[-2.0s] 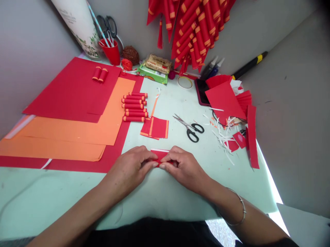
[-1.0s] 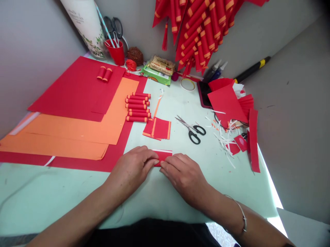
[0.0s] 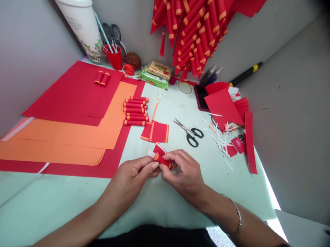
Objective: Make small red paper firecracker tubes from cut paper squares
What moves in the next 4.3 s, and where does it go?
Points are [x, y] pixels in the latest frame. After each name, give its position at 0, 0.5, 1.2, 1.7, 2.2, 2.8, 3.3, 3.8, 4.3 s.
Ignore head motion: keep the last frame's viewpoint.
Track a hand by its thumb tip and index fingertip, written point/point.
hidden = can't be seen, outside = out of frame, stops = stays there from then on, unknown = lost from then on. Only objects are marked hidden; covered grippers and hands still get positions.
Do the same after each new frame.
red paper square with orange stripes rolled around a white stick: [161, 157] [159, 153] [153, 154] [153, 156] [156, 157] [157, 157] [160, 156] [161, 156] [163, 157]
left hand: [160, 162]/[161, 173] [159, 162]/[156, 170] [152, 156]/[148, 166] [152, 155]/[150, 164] [155, 162]/[156, 163] [157, 162]/[157, 162] [160, 162]/[162, 155] [159, 162]/[162, 153] [159, 163]/[166, 158]
right hand: [166, 162]/[163, 163] [161, 165]/[156, 162] [162, 177]/[154, 171] [160, 172]/[152, 168] [164, 175]/[155, 157] [163, 172]/[156, 155] [163, 177]/[157, 156] [160, 180]/[158, 155] [164, 177]/[162, 156]

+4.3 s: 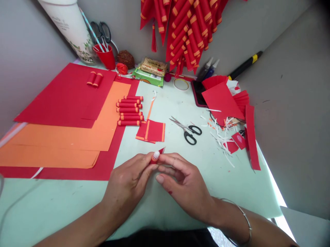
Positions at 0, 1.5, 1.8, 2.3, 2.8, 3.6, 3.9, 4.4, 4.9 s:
red paper square with orange stripes rolled around a white stick: [156, 158] [154, 158] [153, 161] [152, 159] [151, 157] [148, 157] [149, 156] [143, 152] [143, 152]
left hand: [153, 164]/[160, 159] [152, 166]/[158, 164] [153, 167]/[157, 166] [153, 165]/[156, 163] [151, 163]/[156, 156] [148, 162]/[152, 155] [149, 162]/[152, 157] [146, 155]/[146, 159] [146, 156]/[145, 156]
right hand: [156, 179]/[154, 157] [154, 203]/[155, 156] [152, 201]/[155, 157] [153, 201]/[153, 157] [151, 209]/[151, 155] [149, 210]/[150, 155] [149, 210]/[150, 155] [150, 210]/[147, 166] [144, 212]/[143, 178]

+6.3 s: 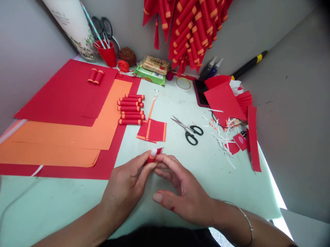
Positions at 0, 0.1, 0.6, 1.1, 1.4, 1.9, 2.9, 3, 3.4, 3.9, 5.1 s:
red paper square with orange stripes rolled around a white stick: [154, 156] [153, 156] [152, 157] [153, 159] [153, 160] [150, 159] [149, 158] [148, 158] [149, 157] [144, 154] [142, 153]
left hand: [153, 162]/[156, 154] [154, 162]/[156, 154] [151, 162]/[154, 154] [153, 163]/[158, 158] [153, 165]/[159, 160] [150, 164]/[155, 158] [147, 163]/[152, 158] [148, 162]/[152, 157] [146, 163]/[151, 156] [146, 160]/[146, 153] [148, 156]/[147, 156]
right hand: [150, 205]/[153, 155] [149, 208]/[152, 156] [152, 217]/[153, 158] [154, 207]/[155, 159] [154, 203]/[157, 158] [151, 217]/[155, 158] [149, 216]/[150, 157] [149, 219]/[151, 158] [153, 216]/[152, 158] [155, 201]/[156, 159] [146, 200]/[147, 161]

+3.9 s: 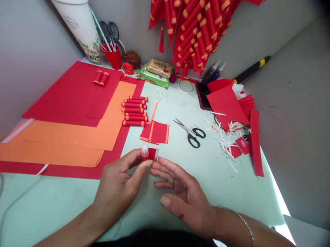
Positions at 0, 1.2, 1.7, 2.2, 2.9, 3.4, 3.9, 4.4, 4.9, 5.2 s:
red paper square with orange stripes rolled around a white stick: [148, 155] [146, 154] [144, 153] [144, 155] [144, 156] [151, 161] [153, 162] [154, 164] [153, 172] [153, 171]
left hand: [150, 162]/[150, 155] [152, 158]/[151, 157] [149, 157]/[148, 153] [152, 158]/[150, 155] [153, 159]/[148, 157] [159, 163]/[153, 162] [163, 168]/[156, 164] [166, 171]/[158, 166] [160, 170]/[159, 171] [156, 167]/[157, 167]
right hand: [159, 203]/[160, 160] [150, 202]/[150, 163] [142, 237]/[151, 162] [142, 237]/[151, 163] [142, 235]/[150, 165] [147, 191]/[155, 181] [154, 184]/[159, 187] [156, 183]/[159, 190] [157, 187]/[169, 199] [156, 187]/[170, 198]

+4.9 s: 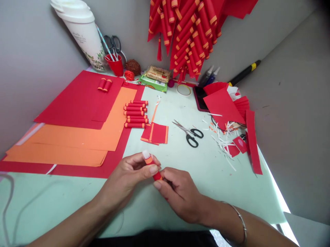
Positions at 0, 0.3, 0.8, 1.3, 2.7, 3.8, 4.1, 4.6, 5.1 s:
left hand: [159, 165]/[158, 167] [156, 163]/[157, 163] [149, 155]/[153, 155] [158, 158]/[159, 155] [158, 159]/[160, 160] [155, 158]/[159, 154] [151, 157]/[158, 157] [153, 158]/[158, 160] [150, 155]/[155, 159]
right hand: [157, 183]/[168, 193] [156, 182]/[169, 193] [154, 184]/[161, 182] [157, 182]/[172, 190] [162, 177]/[167, 186] [162, 176]/[162, 180] [155, 182]/[161, 179] [158, 182]/[162, 185] [147, 212]/[165, 193]

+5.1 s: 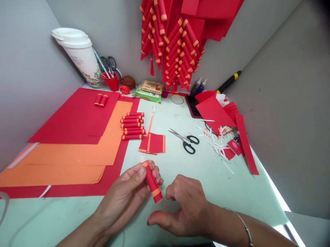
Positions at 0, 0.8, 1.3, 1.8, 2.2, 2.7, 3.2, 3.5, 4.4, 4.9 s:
red paper square with orange stripes rolled around a white stick: [152, 182] [153, 180] [158, 179] [161, 180] [165, 180] stops
left hand: [150, 166]/[154, 169] [156, 172]/[158, 176] [159, 182]/[167, 180] [158, 182]/[168, 177] [159, 183]/[169, 175] [160, 183]/[169, 175] [160, 182]/[169, 174] [160, 184]/[169, 175] [162, 181]/[171, 173] [161, 183]/[171, 176]
right hand: [151, 225]/[167, 204] [169, 188]/[163, 187] [168, 181]/[163, 182] [168, 178]/[163, 178] [167, 178]/[164, 178] [167, 177]/[164, 179] [167, 177]/[165, 179] [168, 177]/[166, 180] stops

